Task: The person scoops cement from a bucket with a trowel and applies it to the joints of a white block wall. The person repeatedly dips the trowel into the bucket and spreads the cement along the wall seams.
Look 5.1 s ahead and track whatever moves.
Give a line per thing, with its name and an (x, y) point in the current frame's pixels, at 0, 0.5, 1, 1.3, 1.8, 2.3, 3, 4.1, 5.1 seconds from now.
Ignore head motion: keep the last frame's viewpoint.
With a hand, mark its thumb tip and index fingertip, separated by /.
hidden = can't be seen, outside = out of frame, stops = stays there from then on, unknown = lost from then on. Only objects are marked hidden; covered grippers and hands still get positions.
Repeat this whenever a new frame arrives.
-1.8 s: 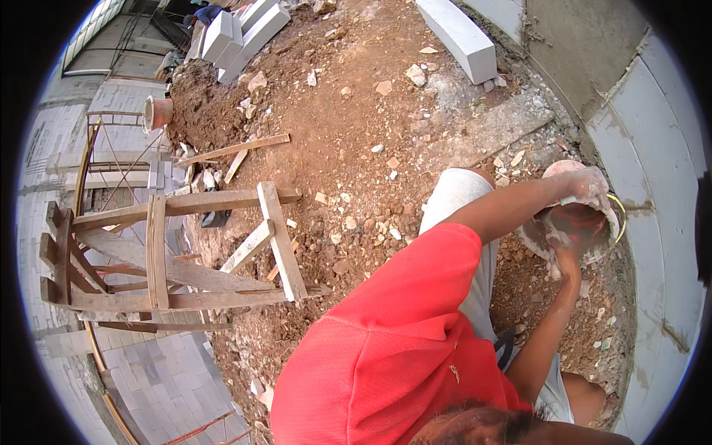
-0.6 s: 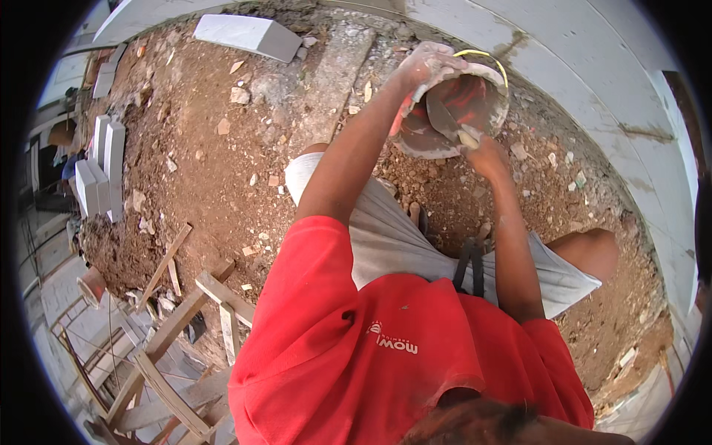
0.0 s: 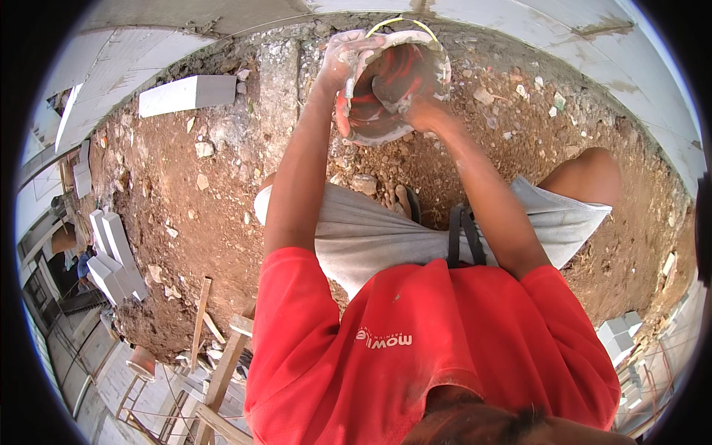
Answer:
cement-stained red bucket with yellow handle: (392, 86) (384, 82) (377, 77) (372, 77) (397, 70) (395, 67) (387, 67) (396, 69) (387, 83)
cement trowel with wooden handle: (393, 98) (375, 104) (431, 88) outside hidden hidden hidden hidden (421, 86)
left hand: (375, 44)/(380, 42) (350, 42)/(351, 43) (341, 28)/(326, 37) (352, 24)/(344, 32) (359, 15)/(372, 21) (357, 17)/(373, 19) (366, 19)/(375, 19) (374, 22)/(381, 20) (381, 29)/(371, 38)
right hand: (401, 109)/(411, 103) (386, 107)/(377, 116) (459, 111)/(434, 119) (564, 67)/(559, 31) unknown

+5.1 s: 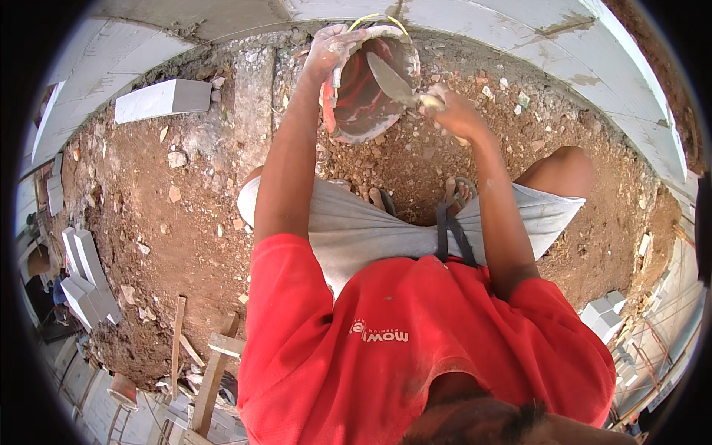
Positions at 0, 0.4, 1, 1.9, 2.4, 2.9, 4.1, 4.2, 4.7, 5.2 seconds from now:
cement-stained red bucket with yellow handle: (369, 85) (373, 82) (359, 87) (352, 81) (376, 75) (371, 76) (372, 71) (382, 73) (409, 84) (378, 71)
cement trowel with wooden handle: (400, 89) (374, 84) (357, 109) (378, 96) hidden hidden hidden hidden hidden hidden
left hand: (367, 33)/(357, 41) (365, 35)/(346, 46) (331, 43)/(331, 49) (309, 42)/(308, 44) (359, 23)/(353, 32) (367, 23)/(371, 26) (372, 26)/(373, 24) (381, 30)/(382, 26) (392, 31)/(394, 29) (366, 22)/(369, 21)
right hand: (423, 110)/(430, 103) (384, 99)/(389, 90) (355, 103)/(361, 111) (396, 108)/(372, 116) (628, 41)/(602, 3) unknown

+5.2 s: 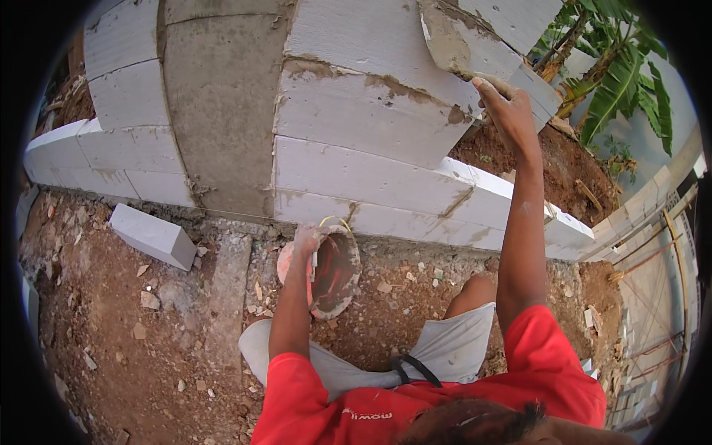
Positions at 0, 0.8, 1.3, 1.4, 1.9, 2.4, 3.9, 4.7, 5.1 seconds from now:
cement-stained red bucket with yellow handle: (327, 270) (327, 270) (329, 276) (332, 275) (335, 278) (323, 282) (311, 285) (323, 282) (327, 283)
cement trowel with wooden handle: (456, 58) (457, 116) (384, 289) (373, 271) (336, 276) (316, 303) (309, 291) (314, 284) (320, 291)
left hand: (320, 229)/(322, 229) (324, 230)/(327, 229) (328, 236)/(325, 243) (333, 235)/(331, 241) (333, 241)/(336, 243) (307, 247)/(306, 247) (293, 245)/(292, 243) (314, 244)/(312, 246) (320, 248)/(319, 248)
right hand: (481, 79)/(478, 79) (448, 107)/(449, 108) (402, 300)/(403, 294) (393, 286)/(394, 276) (337, 287)/(340, 286) (312, 294)/(314, 295) (320, 300)/(323, 296) (328, 302)/(334, 298) (334, 302)/(339, 296)

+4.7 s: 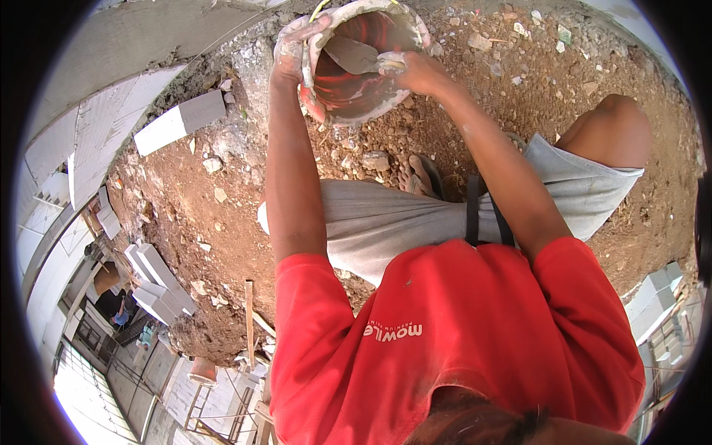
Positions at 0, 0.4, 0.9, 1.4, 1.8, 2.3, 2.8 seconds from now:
cement-stained red bucket with yellow handle: (363, 62) (368, 63) (369, 64) (374, 64) (368, 64) (370, 59) (360, 47)
cement trowel with wooden handle: (363, 58) (373, 67) (376, 65) (368, 77) (373, 71) (365, 81) (448, 33)
left hand: (323, 19)/(324, 20) (333, 20)/(338, 17) (346, 17)/(352, 12) (337, 20)/(344, 16) (338, 21)/(343, 16) (330, 19)/(334, 15) (307, 6)/(306, 8)
right hand: (388, 79)/(400, 67) (395, 79)/(405, 64) (403, 80)/(414, 62) (379, 74)/(391, 68) (377, 68)/(384, 62) (388, 79)/(378, 93) (500, 58)/(465, 65)

